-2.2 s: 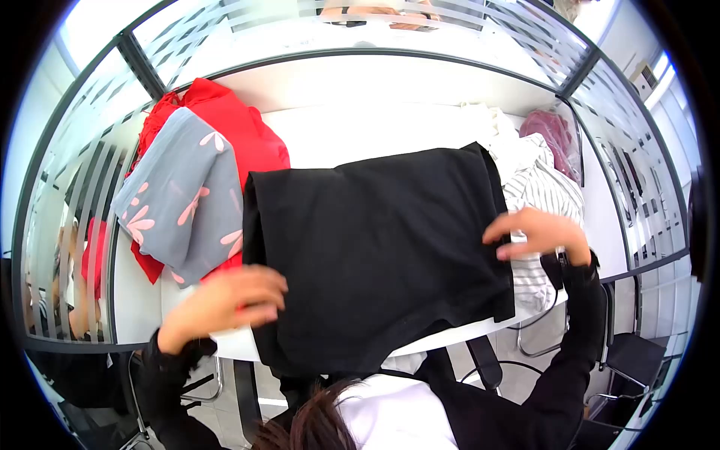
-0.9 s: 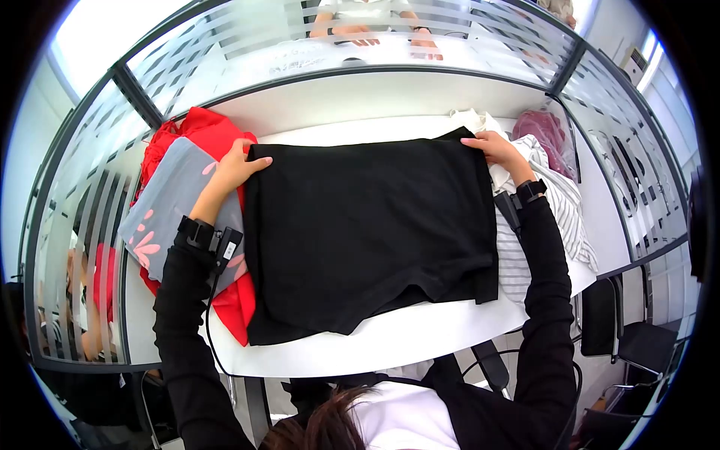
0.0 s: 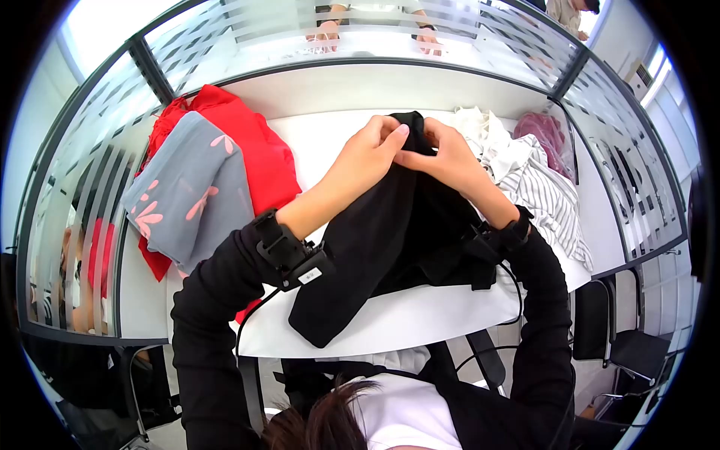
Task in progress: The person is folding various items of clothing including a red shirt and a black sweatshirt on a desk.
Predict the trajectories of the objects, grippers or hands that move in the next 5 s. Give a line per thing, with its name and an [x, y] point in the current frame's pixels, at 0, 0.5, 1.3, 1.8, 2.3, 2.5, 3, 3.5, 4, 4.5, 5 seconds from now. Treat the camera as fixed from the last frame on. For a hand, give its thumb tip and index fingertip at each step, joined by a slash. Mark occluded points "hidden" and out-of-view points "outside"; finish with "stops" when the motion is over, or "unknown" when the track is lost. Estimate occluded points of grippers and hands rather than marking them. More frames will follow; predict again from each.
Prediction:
plain black garment: [388, 231] [420, 203] [370, 231] [377, 240] [376, 227] [376, 231] [268, 190] hidden hidden hidden hidden
gray cloth with pink flowers: [189, 189] [189, 189] [189, 189] [189, 189] [189, 189] [189, 189] [189, 189] [189, 189] [189, 189] [189, 189] [223, 173]
left hand: [401, 133]/[397, 131] [339, 142]/[345, 89] [316, 321]/[327, 309] [296, 227]/[288, 219] [376, 288]/[384, 243] [386, 274]/[397, 233] [211, 212]/[217, 199] unknown
right hand: [397, 158]/[409, 143] [452, 99]/[428, 59] [445, 285]/[440, 272] [442, 216]/[436, 193] [436, 181]/[434, 176] [439, 189]/[435, 188] [442, 199]/[438, 198] [439, 194]/[436, 193] [440, 196]/[436, 196] [438, 202]/[435, 197] [468, 191]/[459, 181]

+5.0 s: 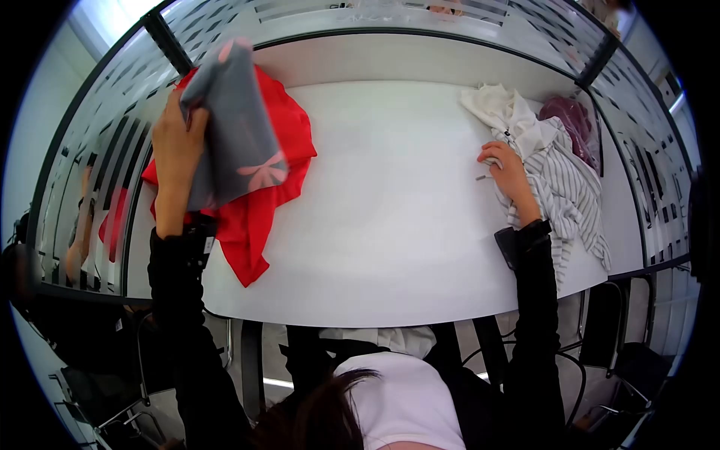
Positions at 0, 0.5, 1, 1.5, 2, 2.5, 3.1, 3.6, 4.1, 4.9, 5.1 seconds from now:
gray cloth with pink flowers: [231, 133] [412, 147] [431, 202] stops
black sweatshirt with colorful print: hidden hidden [406, 165] [404, 168] [405, 170] [408, 150] [351, 145] [338, 150] [344, 157] [364, 179] [364, 182]
left hand: [200, 104]/[188, 92] [377, 156]/[404, 118] [361, 201]/[354, 139] [354, 196]/[341, 184] [387, 248]/[373, 186] [346, 173]/[341, 152] [258, 137]/[267, 134] [230, 164]/[246, 153] [252, 168]/[258, 163] [261, 184]/[259, 172] [263, 185]/[262, 174]
right hand: [489, 169]/[480, 157] [434, 201]/[459, 127] [452, 170]/[474, 127] [453, 174]/[461, 153] [469, 179]/[459, 149] [449, 195]/[443, 188] [451, 209]/[448, 189] [467, 195]/[467, 183] [454, 196]/[458, 172] [457, 215]/[466, 201] [455, 212]/[469, 202]

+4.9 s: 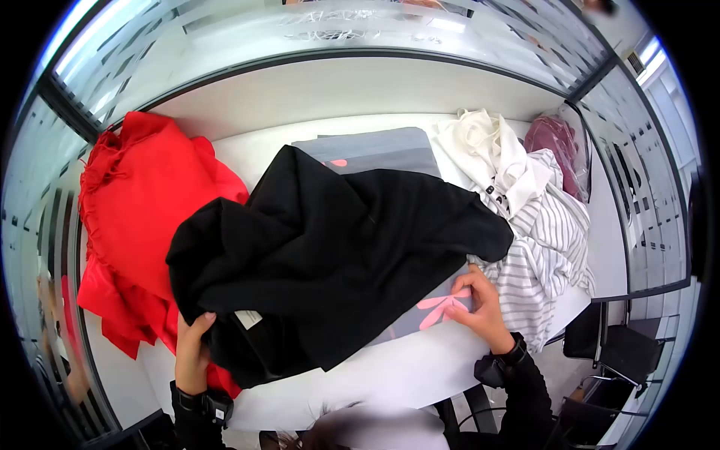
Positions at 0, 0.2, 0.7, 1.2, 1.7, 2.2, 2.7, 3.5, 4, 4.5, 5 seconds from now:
gray cloth with pink flowers: [428, 309] [428, 309] [428, 309] [428, 309] [428, 309] [391, 328] [391, 289] [147, 420] hidden hidden hidden
black sweatshirt with colorful print: [326, 253] [326, 256] [321, 249] [346, 238] [133, 167] [117, 190] stops
left hand: [209, 315]/[201, 283] [211, 314]/[205, 286] [231, 328]/[206, 275] [318, 317]/[326, 297] [121, 229]/[100, 197] [313, 372]/[320, 337] [333, 282]/[291, 247] outside/[106, 420] unknown
right hand: [445, 309]/[457, 292] [443, 307]/[460, 293] [447, 306]/[441, 268] [437, 312]/[429, 270] [445, 303]/[432, 282] [456, 318]/[446, 310] [449, 261]/[455, 248] [436, 285]/[433, 271] [432, 277]/[428, 274] [435, 280]/[430, 280] [434, 285]/[431, 283]

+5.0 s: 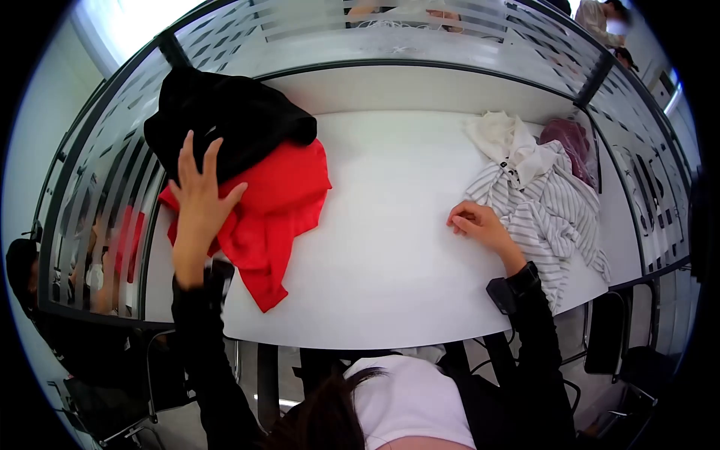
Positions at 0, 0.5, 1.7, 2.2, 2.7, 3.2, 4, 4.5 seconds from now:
black sweatshirt with colorful print: [225, 118] [314, 169] [406, 235] [410, 227] [414, 229] [374, 218] [364, 213] [354, 212]
left hand: [230, 183]/[212, 143] [374, 259]/[372, 235] [376, 274]/[393, 265] [398, 296]/[441, 273] [406, 270]/[442, 257] [225, 153]/[218, 135] [402, 313]/[424, 274] [195, 274]/[189, 256]
right hand: [456, 220]/[453, 221] [455, 241]/[428, 222] [473, 209]/[488, 179] [469, 214]/[487, 181] [468, 218]/[482, 184] [467, 219]/[484, 185] [449, 241]/[441, 228] [456, 262]/[455, 255]

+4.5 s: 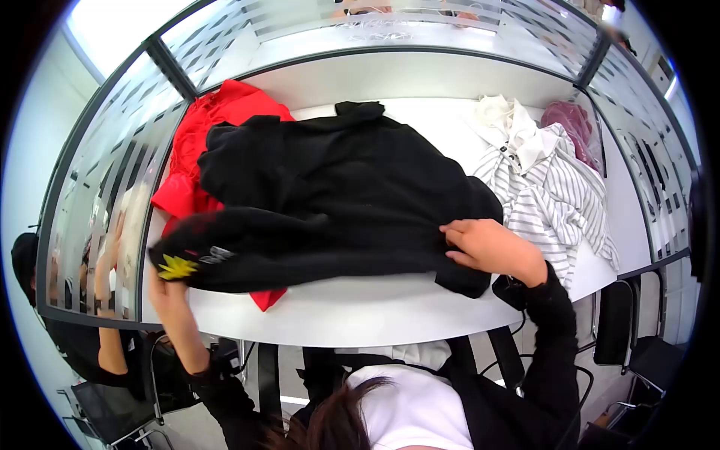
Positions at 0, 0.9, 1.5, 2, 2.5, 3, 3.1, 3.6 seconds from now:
black sweatshirt with colorful print: [343, 202] [345, 247] [345, 267] [372, 278] [380, 290] [368, 277] stops
left hand: [184, 273]/[177, 255] [241, 234]/[225, 201] [238, 331]/[212, 312] [181, 270]/[176, 263] [224, 265]/[211, 255] [241, 285]/[244, 267] [241, 287]/[241, 266] [242, 290]/[221, 255]
right hand: [455, 253]/[454, 245] [283, 187]/[272, 184] [460, 303]/[442, 277] [489, 337]/[462, 310] [453, 248]/[444, 230] [433, 219]/[430, 209] [432, 223]/[429, 212] [454, 265]/[439, 225]

